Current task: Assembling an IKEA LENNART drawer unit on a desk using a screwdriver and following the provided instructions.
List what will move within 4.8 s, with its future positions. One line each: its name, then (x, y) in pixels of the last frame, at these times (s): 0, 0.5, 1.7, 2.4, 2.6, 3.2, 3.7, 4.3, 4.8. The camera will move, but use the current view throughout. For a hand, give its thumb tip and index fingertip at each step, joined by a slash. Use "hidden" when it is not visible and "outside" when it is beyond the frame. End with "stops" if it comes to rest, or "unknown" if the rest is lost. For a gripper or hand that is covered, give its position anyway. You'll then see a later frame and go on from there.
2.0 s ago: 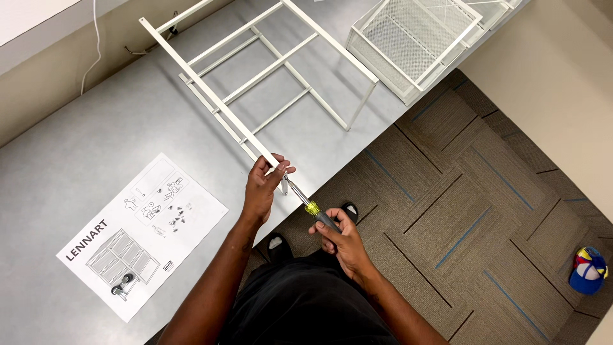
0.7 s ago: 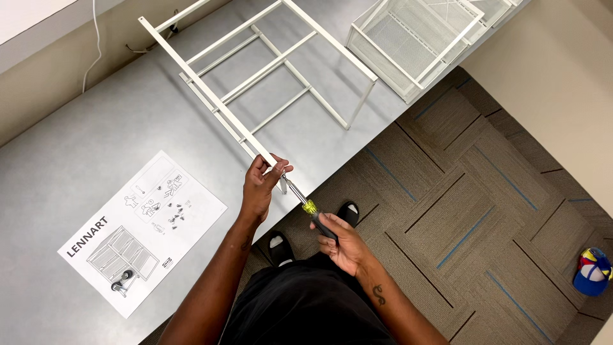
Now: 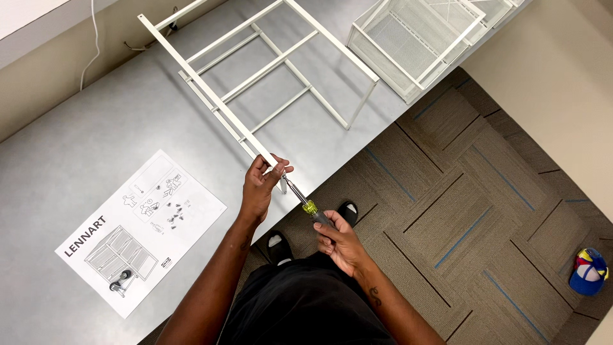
right hand: (316, 224)/(319, 219) (326, 212)/(316, 218) (314, 228)/(318, 223) (329, 215)/(314, 221) (318, 229)/(326, 215) (316, 229)/(325, 211) (311, 230)/(327, 212) (315, 228)/(326, 210) (330, 218)/(318, 215)

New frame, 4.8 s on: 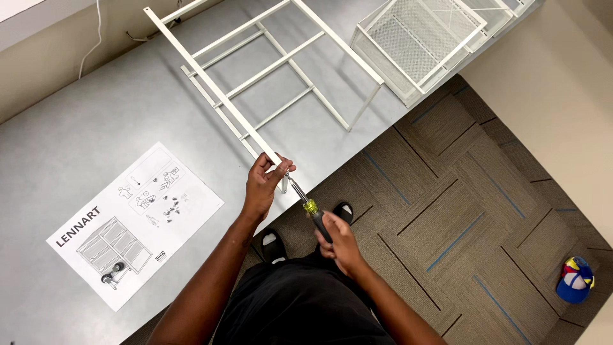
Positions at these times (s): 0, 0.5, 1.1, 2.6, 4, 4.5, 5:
screwdriver with black and yellow handle: (310, 206) (316, 208) (321, 209) (334, 219) (407, 154) (400, 150) (399, 139)
left hand: (286, 163)/(284, 160) (290, 165)/(288, 162) (285, 169)/(284, 168) (206, 231)/(195, 227) (370, 132)/(366, 128) (369, 128)/(365, 124) (370, 115)/(366, 113)
right hand: (328, 217)/(316, 213) (333, 210)/(311, 218) (331, 215)/(318, 212) (339, 223)/(335, 225) (411, 162)/(407, 153) (408, 157)/(401, 153) (405, 143)/(400, 138)

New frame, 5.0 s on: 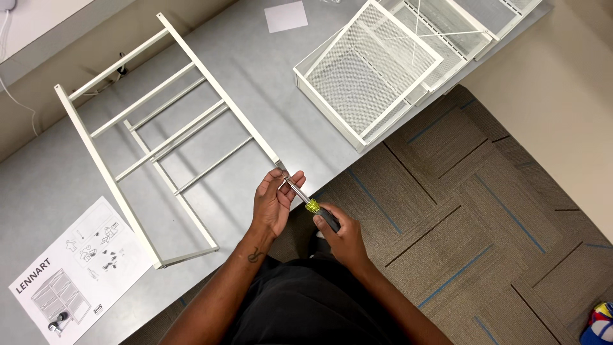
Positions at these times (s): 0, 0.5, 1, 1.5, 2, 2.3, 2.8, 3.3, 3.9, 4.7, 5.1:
screwdriver with black and yellow handle: (312, 206) (306, 197) (304, 195) (306, 187) (307, 187) (307, 187) (309, 187) (310, 186) (308, 184) (307, 190) (307, 192)
left hand: (284, 177)/(281, 174) (279, 166)/(270, 164) (277, 163)/(277, 156) (279, 141)/(279, 145) (281, 139)/(275, 134) (281, 139)/(274, 135) (281, 138)/(274, 135) (282, 139)/(274, 136) (281, 139)/(274, 137) (280, 145)/(273, 141) (280, 148)/(273, 145)
right hand: (314, 214)/(318, 203) (311, 206)/(308, 201) (306, 206)/(307, 199) (307, 202)/(315, 198) (316, 194)/(309, 201) (306, 205)/(318, 194) (316, 198)/(318, 197) (327, 187)/(311, 199) (327, 188)/(315, 200) (315, 203)/(320, 202) (320, 200)/(315, 207)

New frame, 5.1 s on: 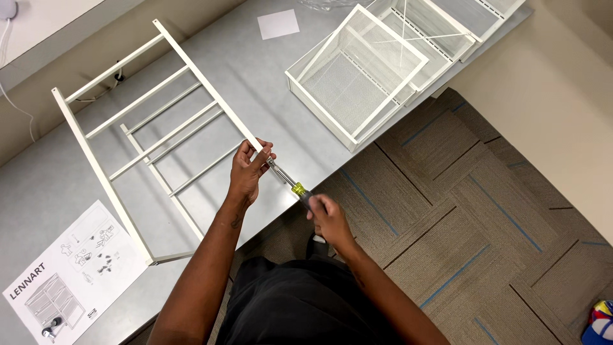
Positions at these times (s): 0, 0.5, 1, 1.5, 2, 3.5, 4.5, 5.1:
screwdriver with black and yellow handle: (299, 190) (302, 187) (299, 193) (301, 192) (298, 195) (299, 202) (252, 226) (209, 231)
white metal drawer unit frame: (164, 149) (165, 148) (167, 152) (165, 152) (166, 152) (182, 152) stops
left hand: (271, 146)/(264, 144) (272, 148)/(265, 145) (272, 151)/(266, 148) (272, 152)/(266, 148) (273, 152)/(267, 149) (265, 215)/(265, 207) (208, 275)/(210, 270) (199, 282)/(199, 275)
right hand: (311, 197)/(306, 204) (308, 204)/(317, 191) (302, 210)/(311, 198) (306, 208)/(316, 197) (310, 202)/(311, 198) (306, 207)/(296, 210) (239, 244)/(245, 245) (198, 247)/(206, 247)

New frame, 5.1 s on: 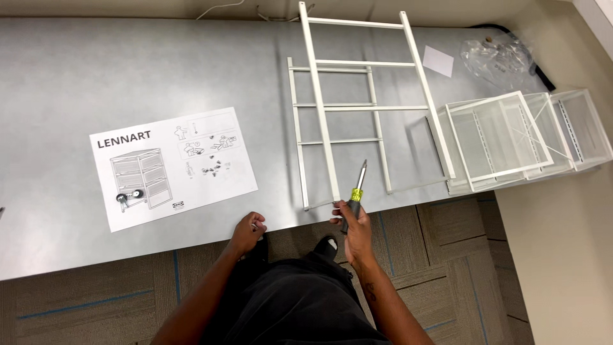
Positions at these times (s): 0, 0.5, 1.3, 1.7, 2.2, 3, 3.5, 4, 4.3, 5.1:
screwdriver with black and yellow handle: (356, 195) (356, 184) (374, 198) (407, 207) (441, 203) (441, 181) (445, 174) (444, 173) (448, 181) (457, 176)
white metal drawer unit frame: (362, 117) (362, 113) (361, 116) (361, 116) (361, 116) (372, 116) (357, 115) (354, 116) (372, 120) (409, 115)
left hand: (265, 227)/(264, 220) (264, 224)/(264, 221) (288, 227)/(286, 224) (356, 214)/(353, 212) (412, 143)/(407, 132) (320, 109)/(316, 108) (314, 92)/(307, 73) (285, 82)/(281, 89) (303, 86)/(304, 97) (331, 141)/(326, 163)
right hand: (341, 202)/(339, 204) (337, 192)/(339, 196) (358, 205)/(358, 207) (393, 210)/(391, 216) (426, 203)/(424, 212) (429, 182)/(425, 189) (432, 174)/(429, 180) (432, 173)/(429, 180) (436, 182)/(434, 190) (442, 172)/(443, 177)

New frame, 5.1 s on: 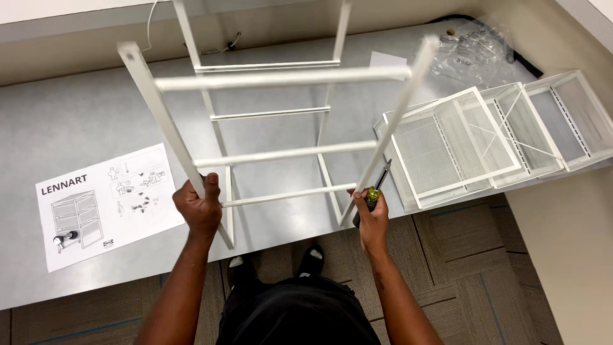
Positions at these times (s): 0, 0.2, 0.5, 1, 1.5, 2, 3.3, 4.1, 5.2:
screwdriver with black and yellow handle: (373, 195) (370, 199) (371, 196) (362, 195) (281, 247) (215, 250) (188, 206) stops
white mesh top panel: (451, 146) (451, 146) (451, 146) (451, 146) (451, 146) (451, 146) (451, 146) (455, 145) (457, 48)
left hand: (213, 173)/(214, 195) (219, 180)/(223, 207) (231, 184)/(233, 211) (239, 189)/(238, 201) (266, 256)/(262, 248) (226, 253)/(226, 249) (230, 236)/(223, 230) (249, 240)/(231, 233) (329, 172)/(303, 107)
right hand: (356, 192)/(361, 196) (355, 195)/(358, 202) (357, 189)/(360, 195) (351, 188)/(355, 191) (273, 252)/(279, 249) (249, 264)/(251, 263) (411, 233)/(407, 226) (470, 174)/(477, 179) (498, 180)/(522, 148)

